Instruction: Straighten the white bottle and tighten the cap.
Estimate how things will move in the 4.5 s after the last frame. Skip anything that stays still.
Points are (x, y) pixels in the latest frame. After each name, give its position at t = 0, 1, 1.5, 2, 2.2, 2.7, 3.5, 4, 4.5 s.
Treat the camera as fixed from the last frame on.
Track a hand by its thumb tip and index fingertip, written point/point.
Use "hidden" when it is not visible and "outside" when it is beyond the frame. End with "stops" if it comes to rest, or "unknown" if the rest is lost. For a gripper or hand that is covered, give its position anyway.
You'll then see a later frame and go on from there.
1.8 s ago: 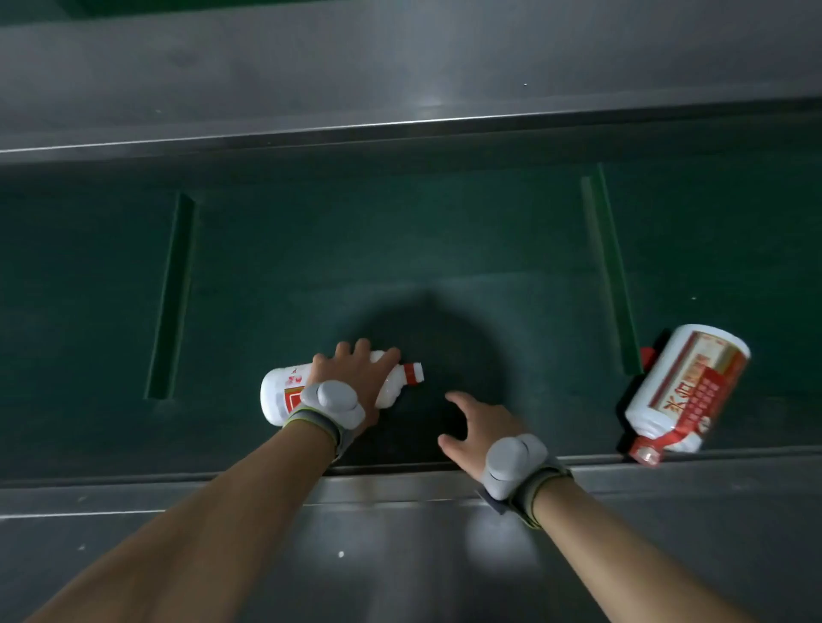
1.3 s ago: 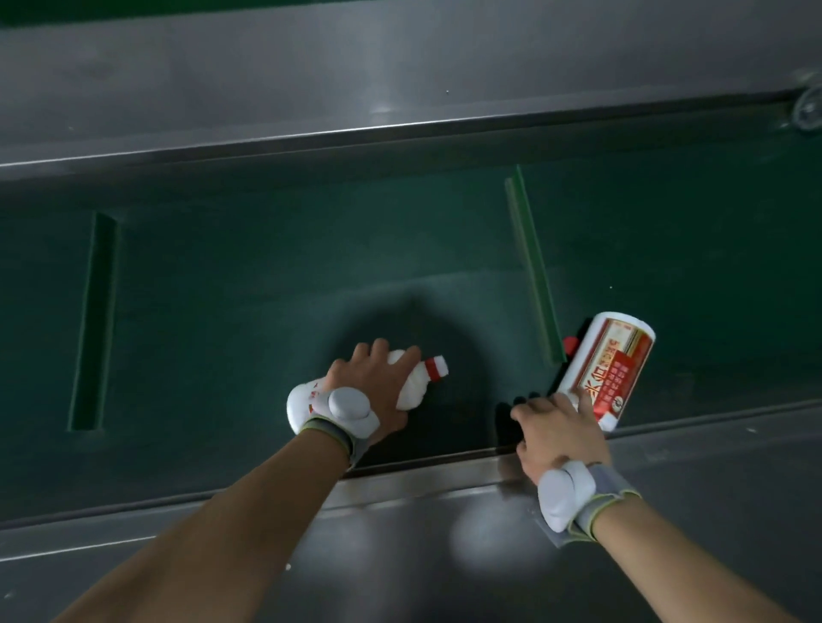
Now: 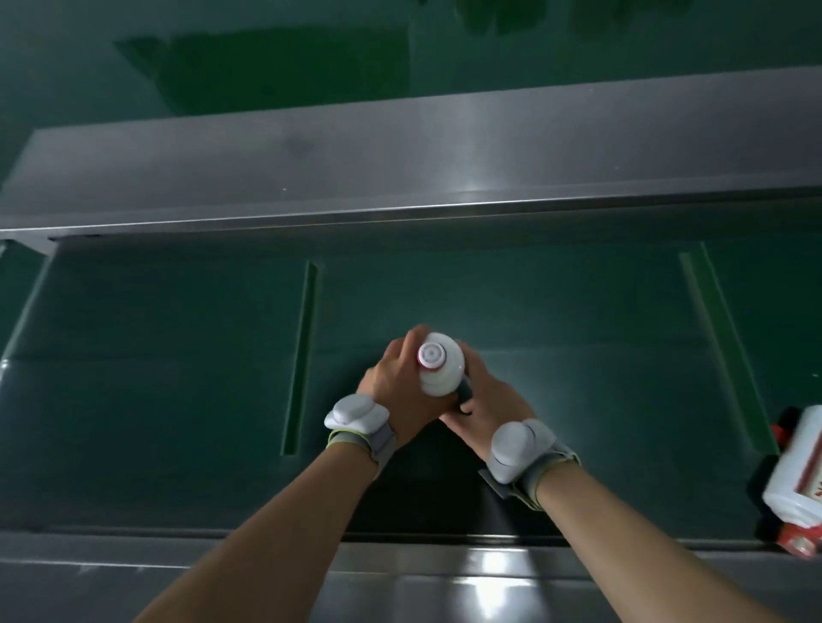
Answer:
white bottle with red and white label: (438, 367) (392, 348) (423, 352) (454, 357) (535, 373) (623, 392) (460, 364) (375, 365) (386, 373)
small red bottle cap: (778, 434) hidden hidden hidden hidden hidden (528, 332) (350, 360) (320, 365)
left hand: (466, 390)/(436, 336) (432, 367)/(399, 330) unknown
right hand: (437, 404)/(452, 337) (820, 462)/outside (812, 485)/(782, 435) (790, 473)/(777, 418) (800, 475)/(780, 426) (801, 466)/(779, 426) (515, 346)/(528, 312) (366, 370)/(357, 320) (352, 368)/(339, 350)

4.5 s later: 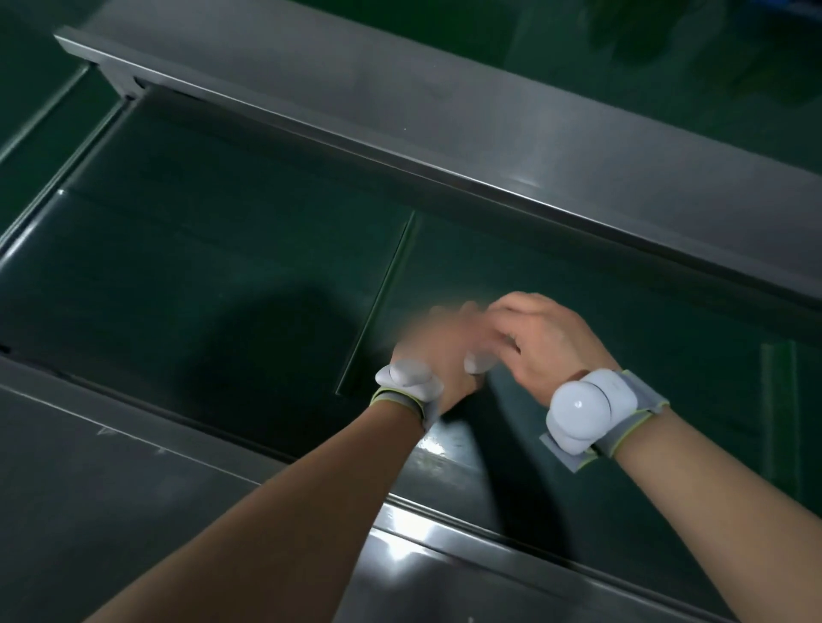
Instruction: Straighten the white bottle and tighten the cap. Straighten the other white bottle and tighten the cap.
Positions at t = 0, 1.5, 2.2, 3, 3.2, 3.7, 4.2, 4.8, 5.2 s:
white bottle with red and white label: (471, 352) (451, 307) (440, 319) stops
small red bottle cap: (488, 329) (495, 292) (517, 309) hidden hidden hidden hidden hidden hidden
white bottle with red ribbon and gold label: (819, 588) (819, 588) (819, 588) (804, 572) outside outside outside outside outside
left hand: (478, 362)/(471, 321) (484, 327)/(434, 272) (714, 516)/(718, 452) outside outside outside outside outside outside
right hand: (482, 339)/(470, 317) (564, 363)/(565, 336) (741, 527)/(745, 489) outside outside outside outside outside outside

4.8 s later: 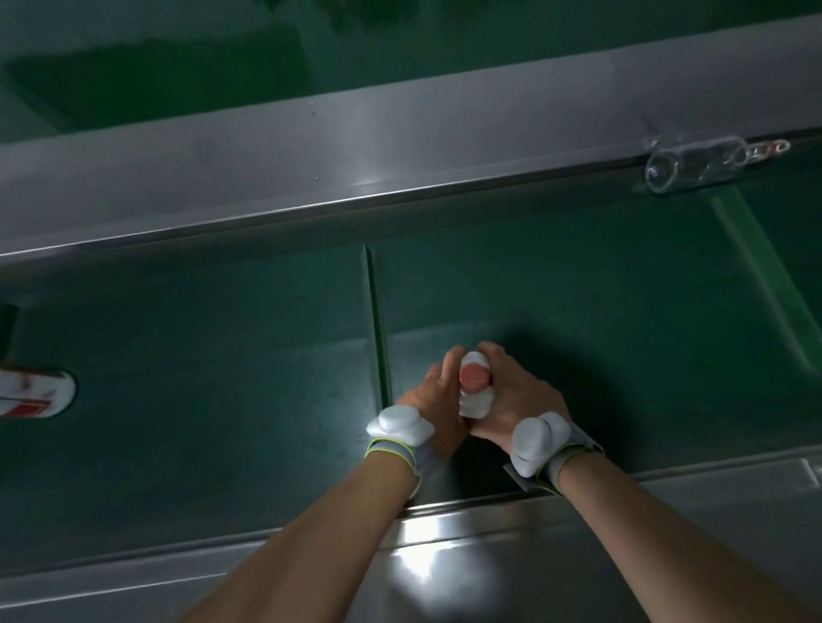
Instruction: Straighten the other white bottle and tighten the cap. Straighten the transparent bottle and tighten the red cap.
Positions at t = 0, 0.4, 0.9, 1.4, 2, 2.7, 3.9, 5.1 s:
white bottle with red ribbon and gold label: (475, 387) (422, 319) (414, 313) (411, 316) (419, 323) stops
left hand: (463, 408)/(459, 347) (424, 333)/(414, 288) (418, 307)/(408, 295) (412, 343)/(396, 292) (434, 458)/(418, 392) (713, 442)/(678, 377) (786, 362)/(752, 320) (716, 185)/(734, 139)
right hand: (453, 413)/(469, 357) (403, 348)/(418, 288) (400, 342)/(411, 282) (416, 349)/(415, 288) (456, 444)/(455, 376) (735, 443)/(724, 380) outside/(804, 349) outside/(799, 335)

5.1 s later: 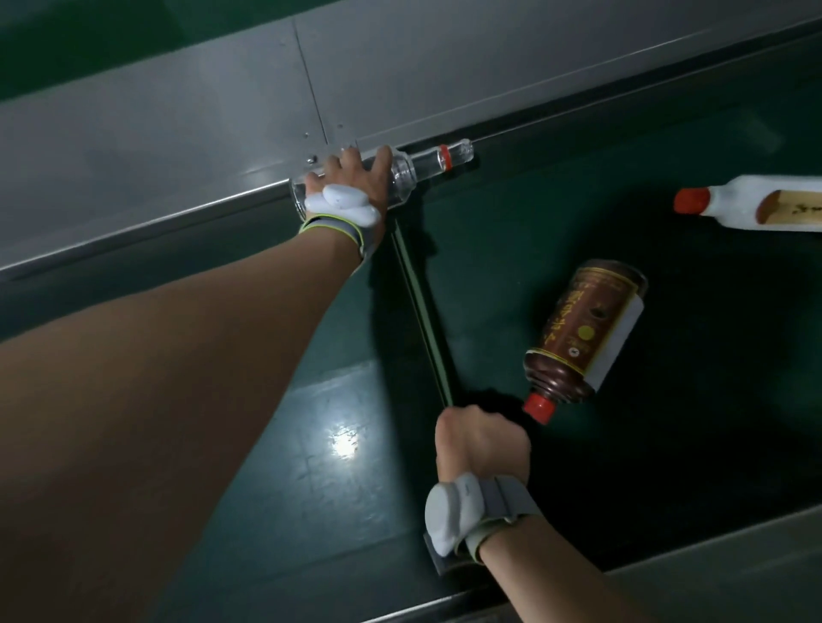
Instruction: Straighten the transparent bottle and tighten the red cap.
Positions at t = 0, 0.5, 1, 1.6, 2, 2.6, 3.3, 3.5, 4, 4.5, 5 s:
transparent glass bottle: (372, 182) (376, 189) (376, 209) (357, 363) (387, 523) (380, 503) stops
tall red bottle cap: outside outside outside outside outside outside outside outside outside outside (658, 415)
left hand: (360, 222)/(379, 149) (391, 220)/(376, 152) (386, 244)/(357, 162) (389, 421)/(321, 362) (437, 587)/(386, 508) (450, 621)/(415, 600) (732, 551)/(675, 462) (748, 484)/(706, 404) (783, 396)/(754, 328) (759, 390)/(741, 332) (679, 551)/(621, 472)
right hand: (473, 430)/(457, 432) (453, 385)/(446, 398) (455, 388)/(443, 401) (467, 448)/(462, 442) (427, 528)/(405, 494) (450, 541)/(441, 493) (697, 491)/(682, 438) (802, 426)/(787, 377) outside outside (628, 445)/(651, 391)

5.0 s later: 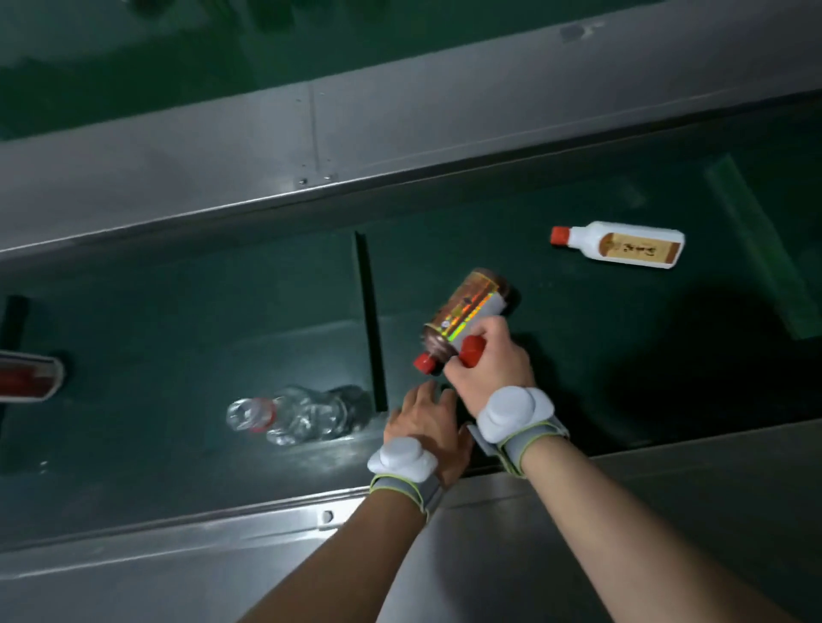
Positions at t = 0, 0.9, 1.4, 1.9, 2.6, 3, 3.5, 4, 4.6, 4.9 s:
transparent glass bottle: (306, 415) (332, 391) (329, 402) (324, 406) (322, 414) (317, 415) (316, 413) (313, 416) (308, 417) (303, 418)
tall red bottle cap: (471, 349) (255, 412) (262, 411) (259, 411) (257, 410) (259, 411) (251, 417) stops
left hand: (472, 431)/(458, 392) (284, 430)/(257, 380) (279, 417)/(276, 399) (281, 419)/(278, 397) (269, 426)/(274, 413) (268, 426)/(272, 418) (272, 425)/(280, 409) (271, 421)/(277, 407) (273, 421)/(273, 406) (261, 423)/(268, 411)
right hand: (446, 361)/(467, 334) (232, 432)/(241, 392) (245, 422)/(245, 396) (257, 422)/(243, 398) (239, 411)/(268, 404) (241, 421)/(275, 399) (235, 416)/(272, 415) (234, 409)/(270, 403) (264, 411)/(264, 392) (255, 420)/(257, 396)

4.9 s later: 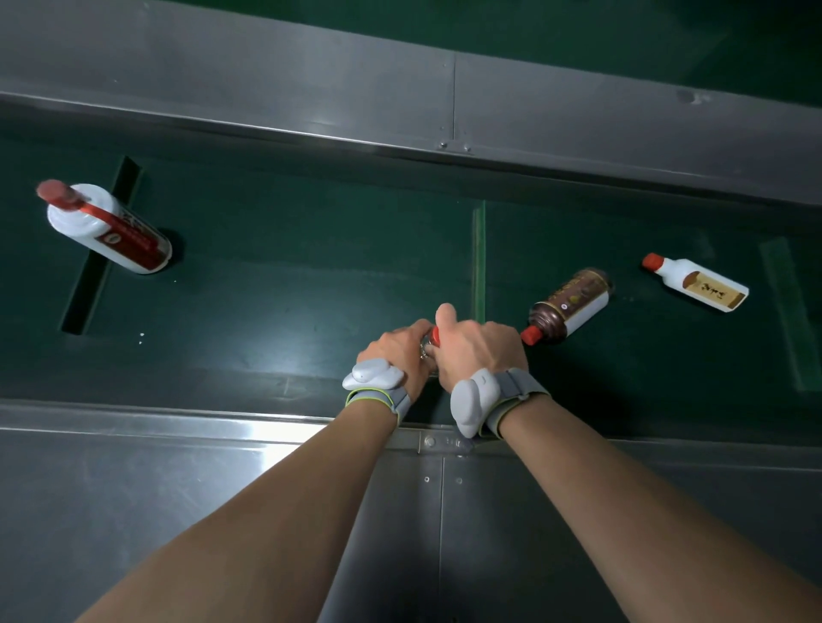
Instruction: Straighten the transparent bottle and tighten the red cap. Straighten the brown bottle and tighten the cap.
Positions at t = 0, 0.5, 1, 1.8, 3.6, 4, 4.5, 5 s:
transparent glass bottle: (429, 353) (427, 355) (438, 341) (467, 267) stops
tall red bottle cap: (437, 335) (437, 332) (472, 318) (489, 228) stops
brown bottle with red cap: (569, 306) (569, 306) (569, 306) (569, 306) (575, 310) (591, 323) (622, 323) (654, 314)
left hand: (429, 346)/(431, 337) (429, 345)/(431, 339) (455, 343)/(462, 331) (489, 256)/(469, 243) (537, 352)/(526, 348) (575, 369)/(546, 353) (621, 342)/(595, 335) (677, 303)/(640, 295)
right hand: (436, 340)/(445, 321) (435, 330)/(445, 319) (455, 327)/(466, 301) (520, 318)/(529, 294) (621, 384)/(622, 360) (616, 392)/(620, 369) (632, 369)/(641, 321) (665, 333)/(664, 281)

